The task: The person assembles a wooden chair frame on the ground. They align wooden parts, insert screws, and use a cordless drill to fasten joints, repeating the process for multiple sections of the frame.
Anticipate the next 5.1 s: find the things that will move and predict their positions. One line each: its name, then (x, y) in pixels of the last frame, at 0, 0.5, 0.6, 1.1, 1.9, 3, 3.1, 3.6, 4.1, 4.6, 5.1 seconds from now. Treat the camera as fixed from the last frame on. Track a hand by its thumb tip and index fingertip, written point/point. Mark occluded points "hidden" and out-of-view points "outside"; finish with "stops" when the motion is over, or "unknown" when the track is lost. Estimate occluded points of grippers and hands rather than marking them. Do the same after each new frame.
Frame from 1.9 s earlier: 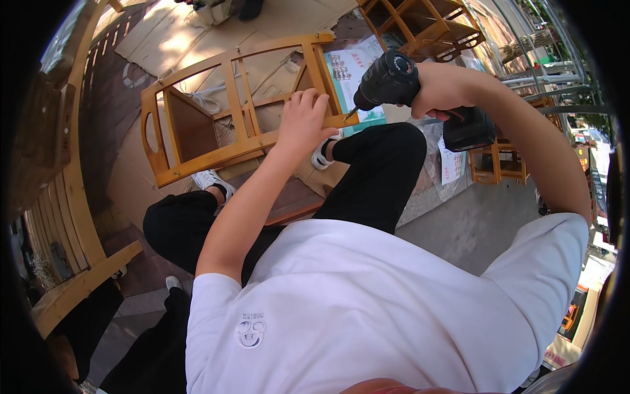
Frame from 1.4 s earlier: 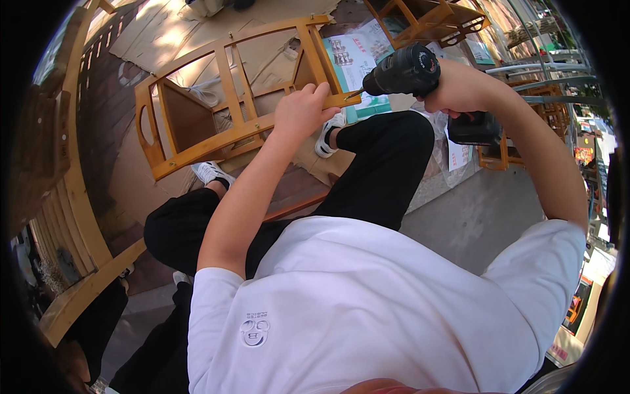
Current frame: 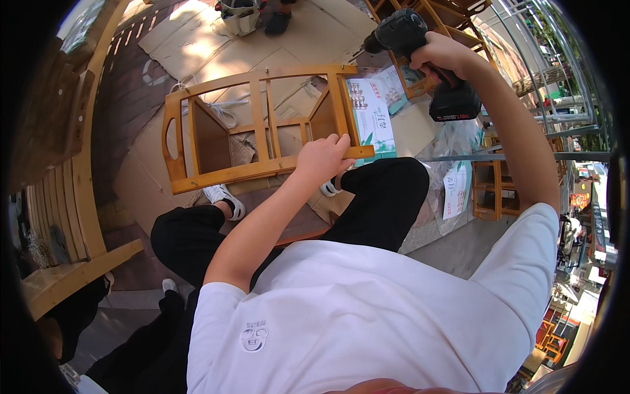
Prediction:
black cordless drill: (413, 44) (398, 38) (399, 39) (379, 23) (393, 35) (343, 12) (328, 14) (316, 19) (303, 13) (297, 15) (298, 19)
right hand: (415, 65)/(420, 67) (401, 57)/(408, 59) (402, 57)/(408, 59) (399, 39)/(404, 36) (401, 57)/(408, 55) (362, 32)/(364, 29) (342, 36)/(347, 34) (329, 41)/(335, 38) (328, 25)/(324, 24) (325, 26)/(314, 24) (324, 28)/(317, 25)

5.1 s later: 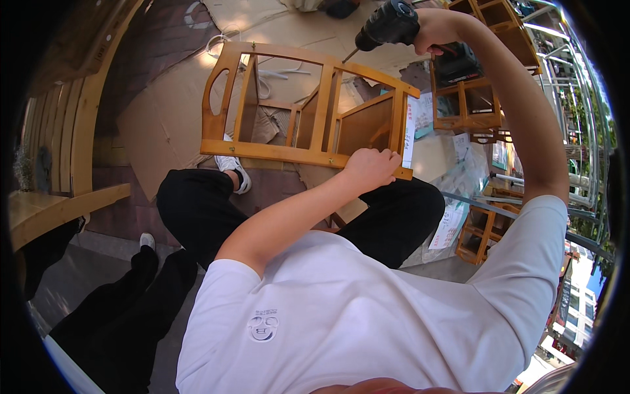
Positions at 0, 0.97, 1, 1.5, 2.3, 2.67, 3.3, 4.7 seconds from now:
wooden rack frame: (317, 110) (316, 109) (316, 110) (316, 113) (317, 109) (302, 120) (287, 138) (291, 134)
black cordless drill: (402, 30) (419, 161) (419, 161) (394, 166) (394, 158) (370, 103) (284, 108) (271, 115)
left hand: (391, 179)/(389, 159) (392, 173)/(397, 161) (392, 172)/(398, 160) (411, 178)/(419, 159) (400, 169)/(412, 154) (379, 179)/(388, 162) (241, 146)/(235, 141) (222, 116)/(215, 124)
right hand: (422, 51)/(416, 44) (428, 191)/(419, 169) (428, 190)/(418, 168) (420, 187)/(408, 169) (418, 180)/(409, 164) (390, 136)/(379, 113) (312, 140)/(307, 122) (304, 130)/(289, 104)

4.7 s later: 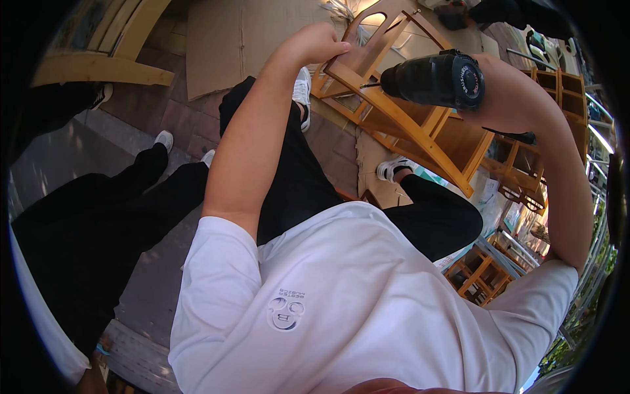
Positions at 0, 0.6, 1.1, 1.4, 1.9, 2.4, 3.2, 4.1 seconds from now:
wooden rack frame: (406, 103) (409, 102) (418, 92) stops
black cordless drill: (441, 83) (431, 80) (517, 31) (514, 32) (508, 28) (491, 0) (485, 6) (541, 281)
left hand: (350, 48)/(333, 52) (349, 49)/(332, 54) (350, 49)/(335, 52) (344, 47)/(342, 38) (347, 31)/(345, 20) (352, 39)/(348, 32) (353, 40)/(347, 31) (341, 22)/(343, 19)
right hand: (466, 115)/(459, 86) (460, 112)/(453, 87) (512, 55)/(514, 56) (511, 52)/(515, 57) (503, 46)/(507, 51) (506, 27)/(496, 18) (499, 35)/(489, 25) (530, 274)/(533, 272)

